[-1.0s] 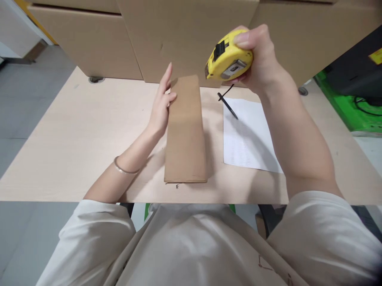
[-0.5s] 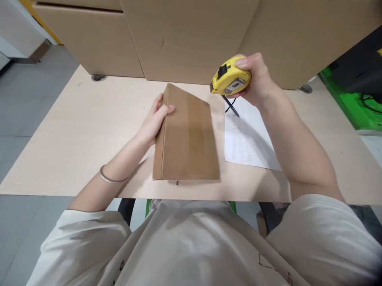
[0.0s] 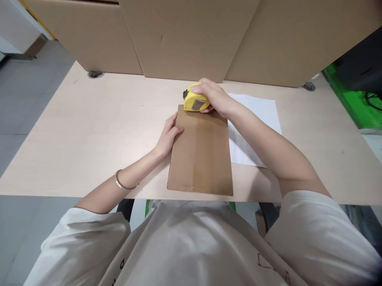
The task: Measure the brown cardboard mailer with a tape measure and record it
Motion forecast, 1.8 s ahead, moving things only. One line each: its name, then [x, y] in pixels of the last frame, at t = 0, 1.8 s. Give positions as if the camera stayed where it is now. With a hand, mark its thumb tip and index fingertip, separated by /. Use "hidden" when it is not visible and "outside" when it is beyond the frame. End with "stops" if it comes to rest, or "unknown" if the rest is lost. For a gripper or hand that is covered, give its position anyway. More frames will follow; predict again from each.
left hand: [181, 127]/[182, 110] [183, 104]/[182, 110]

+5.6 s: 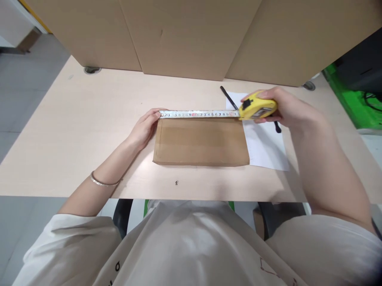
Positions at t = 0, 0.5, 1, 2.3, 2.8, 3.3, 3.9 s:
brown cardboard mailer box: [201, 139] [201, 139] [201, 139] [200, 139] [199, 139] [197, 134] [194, 133]
yellow tape measure: hidden [260, 114] [257, 113] [198, 123] [187, 127] stops
left hand: [163, 113]/[166, 112] [163, 112]/[167, 112] [162, 112]/[167, 111] [153, 104]/[165, 117] [157, 151]/[157, 108] [192, 173]/[164, 131] [227, 201]/[244, 192]

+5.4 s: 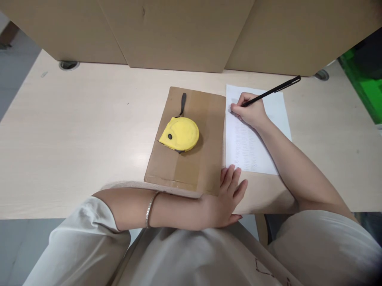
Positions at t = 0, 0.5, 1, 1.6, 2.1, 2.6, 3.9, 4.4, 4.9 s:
brown cardboard mailer box: [189, 139] [189, 139] [189, 139] [189, 139] [189, 139] [189, 139] [170, 144] [201, 145] [201, 145]
yellow tape measure: [180, 134] [180, 134] [180, 134] [180, 134] [180, 134] [180, 134] [237, 138] [256, 116] [199, 48]
black pen: [267, 93] [265, 95] [262, 97] [238, 97] [237, 104] [246, 121] stops
left hand: [239, 215]/[243, 181] [239, 215]/[243, 181] [238, 215]/[244, 180] [240, 214]/[244, 181] [239, 212]/[243, 180] [238, 210]/[242, 178] [144, 113]/[158, 96] [192, 129]/[183, 88] [188, 87]/[191, 66]
right hand: [227, 110]/[241, 106] [225, 110]/[240, 109] [224, 110]/[240, 108] [232, 112]/[246, 116] [229, 115]/[244, 117] [191, 153]/[158, 124] [237, 121]/[218, 134] [252, 118]/[243, 113] [165, 26]/[185, 64]

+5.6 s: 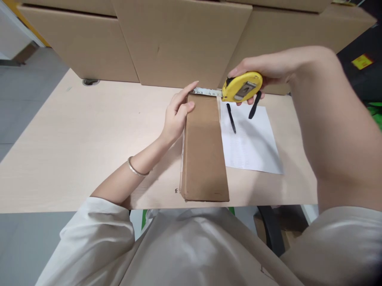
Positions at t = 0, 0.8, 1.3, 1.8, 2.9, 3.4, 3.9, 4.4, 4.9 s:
brown cardboard mailer box: [204, 147] [195, 141] [198, 152] [199, 161] [200, 163] [205, 166] [204, 166] [204, 163] [204, 163]
yellow tape measure: [242, 87] [235, 83] [220, 96] [186, 112] [196, 116] [217, 118] [251, 127] [238, 118] [237, 113]
left hand: [195, 100]/[197, 85] [189, 100]/[190, 73] unknown
right hand: [225, 76]/[227, 93] [221, 69]/[223, 79] [214, 89]/[214, 100] [176, 107]/[186, 110] [186, 111]/[199, 114] [205, 113]/[222, 120] [240, 120]/[240, 128] [223, 112]/[229, 119] [222, 110]/[234, 116]

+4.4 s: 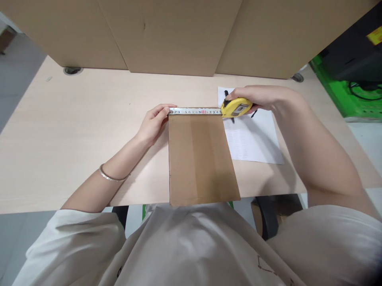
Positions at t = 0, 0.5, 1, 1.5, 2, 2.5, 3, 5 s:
brown cardboard mailer box: [200, 156] [200, 156] [201, 155] [200, 152] [184, 134] [192, 140] stops
yellow tape measure: [236, 106] [235, 102] [190, 104] [226, 101] [258, 116] [239, 123] hidden [206, 112]
left hand: [174, 105]/[176, 109] [173, 106]/[176, 110] [168, 102]/[172, 102] [175, 207]/[160, 174] [149, 132]/[141, 126] [161, 129]/[153, 108] [161, 132]/[158, 115] [151, 110]/[154, 115]
right hand: [220, 101]/[226, 108] [218, 97]/[232, 105] [176, 104]/[194, 105] [213, 89]/[223, 102] [252, 95]/[250, 119] [224, 112]/[239, 127] unknown

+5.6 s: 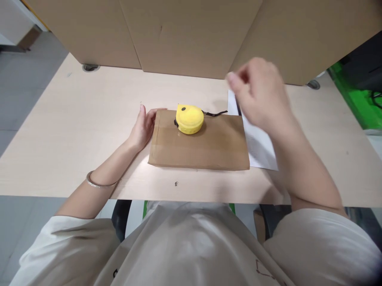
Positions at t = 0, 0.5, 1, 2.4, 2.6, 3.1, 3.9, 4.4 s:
black pen: [238, 106] [245, 94] [261, 101] [260, 104] [262, 102] [261, 101] [234, 104] [234, 101]
left hand: [143, 97]/[168, 111] [148, 95]/[168, 112] [153, 100]/[167, 116] [161, 112]/[164, 110] stops
right hand: [226, 78]/[229, 87] [244, 102]/[244, 111] [225, 108]/[238, 106] [227, 116]/[237, 113] [228, 116]/[240, 112] [230, 117]/[239, 113] [228, 114]/[245, 119] [184, 135]/[191, 116]

